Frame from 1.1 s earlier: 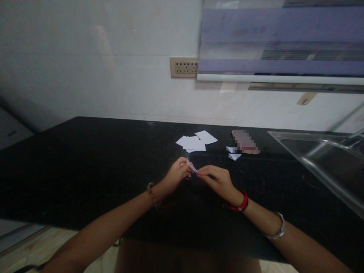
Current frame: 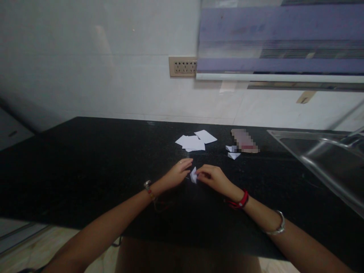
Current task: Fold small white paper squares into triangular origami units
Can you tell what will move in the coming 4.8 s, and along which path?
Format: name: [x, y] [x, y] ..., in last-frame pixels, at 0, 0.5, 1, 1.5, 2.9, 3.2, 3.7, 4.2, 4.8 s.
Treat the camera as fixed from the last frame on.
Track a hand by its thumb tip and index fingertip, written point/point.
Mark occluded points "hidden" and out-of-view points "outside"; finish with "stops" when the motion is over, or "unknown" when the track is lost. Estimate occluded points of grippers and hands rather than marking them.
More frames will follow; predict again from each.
left hand: [188, 171]/[196, 162] [195, 183]/[191, 158] [191, 176]/[195, 165] [192, 174]/[194, 173] [192, 176]/[191, 175] [194, 177]/[193, 175] [193, 176]/[193, 174] stops

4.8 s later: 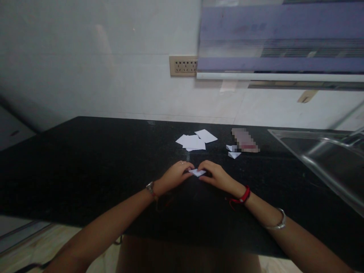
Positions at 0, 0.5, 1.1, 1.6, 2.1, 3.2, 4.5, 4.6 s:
folded white paper triangle: [197, 173] [198, 172] [196, 174] [196, 166] [195, 168] [197, 170] [222, 163] [229, 162]
left hand: [193, 174]/[194, 171] [192, 172]/[192, 172] [192, 175]/[193, 171] [191, 167]/[192, 166] [191, 168]/[191, 168] [191, 170]/[190, 170] [214, 162]/[212, 164] [220, 160]/[218, 163]
right hand: [201, 177]/[198, 172] [204, 174]/[200, 170] [201, 177]/[195, 175] [202, 173]/[198, 161] [202, 171]/[199, 168] [205, 169]/[202, 169] [230, 162]/[227, 162] [236, 161]/[235, 161]

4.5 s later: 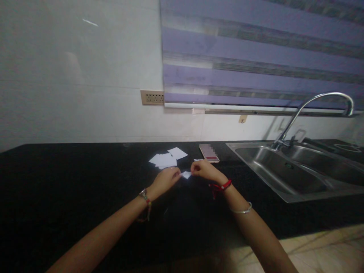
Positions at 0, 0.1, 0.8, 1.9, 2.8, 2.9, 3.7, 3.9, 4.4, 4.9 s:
folded white paper triangle: [187, 174] [192, 173] [202, 173] stops
left hand: [181, 175]/[180, 177] [186, 173]/[185, 175] [197, 171]/[196, 174] [198, 174]/[197, 175] [165, 172]/[164, 174] [159, 173]/[159, 174] [155, 175]/[157, 177] stops
right hand: [194, 173]/[192, 174] [199, 172]/[198, 172] [208, 175]/[206, 173] [210, 172]/[207, 172] [208, 166]/[205, 166] [201, 168]/[199, 168] [175, 166]/[174, 166] stops

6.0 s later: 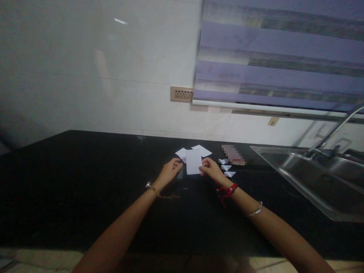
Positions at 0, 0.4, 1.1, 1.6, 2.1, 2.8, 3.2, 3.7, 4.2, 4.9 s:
white paper square: [194, 162] [195, 178] [196, 186] stops
left hand: [182, 165]/[181, 162] [187, 176]/[188, 165] [188, 178]/[191, 177] [186, 178]/[189, 178] [190, 184]/[194, 181] [191, 191]/[196, 181] [191, 190]/[195, 182] [190, 192]/[193, 184] [193, 194]/[194, 183] [192, 187]/[193, 184]
right hand: [200, 167]/[201, 165] [202, 180]/[202, 171] [204, 181]/[198, 180] [206, 183]/[200, 183] [206, 185]/[199, 186] [206, 186]/[199, 188] [206, 187]/[199, 187] [208, 186]/[200, 188] [204, 186]/[195, 183] [202, 183]/[197, 182]

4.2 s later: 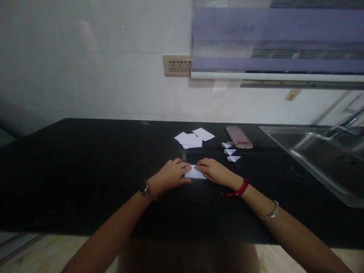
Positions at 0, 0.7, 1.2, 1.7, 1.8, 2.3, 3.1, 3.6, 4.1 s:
left hand: [191, 181]/[193, 170] [190, 174]/[192, 170] [188, 170]/[192, 169] [187, 170]/[194, 167] [187, 170]/[194, 167] [186, 170]/[186, 169] [189, 165]/[190, 166] [191, 163]/[193, 164] [195, 168]/[196, 170]

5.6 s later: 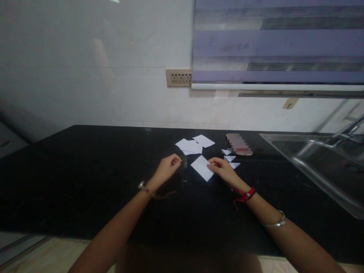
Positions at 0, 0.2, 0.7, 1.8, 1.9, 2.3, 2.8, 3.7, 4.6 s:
white paper square: [203, 168] [201, 165] [197, 169] [195, 175] [195, 175] stops
left hand: [183, 162]/[183, 165] [191, 167]/[190, 164] [191, 171]/[191, 170] [192, 170]/[193, 168] [192, 171]/[193, 168] [192, 173]/[193, 171] [193, 177]/[194, 171] [195, 179]/[195, 178] [196, 175]/[194, 175]
right hand: [206, 167]/[207, 168] [205, 168]/[207, 167] [202, 171]/[202, 171] [200, 174]/[196, 169] [200, 176]/[197, 169] [201, 174]/[197, 171] [200, 175]/[197, 172] [201, 176]/[200, 178] [201, 175]/[200, 174]

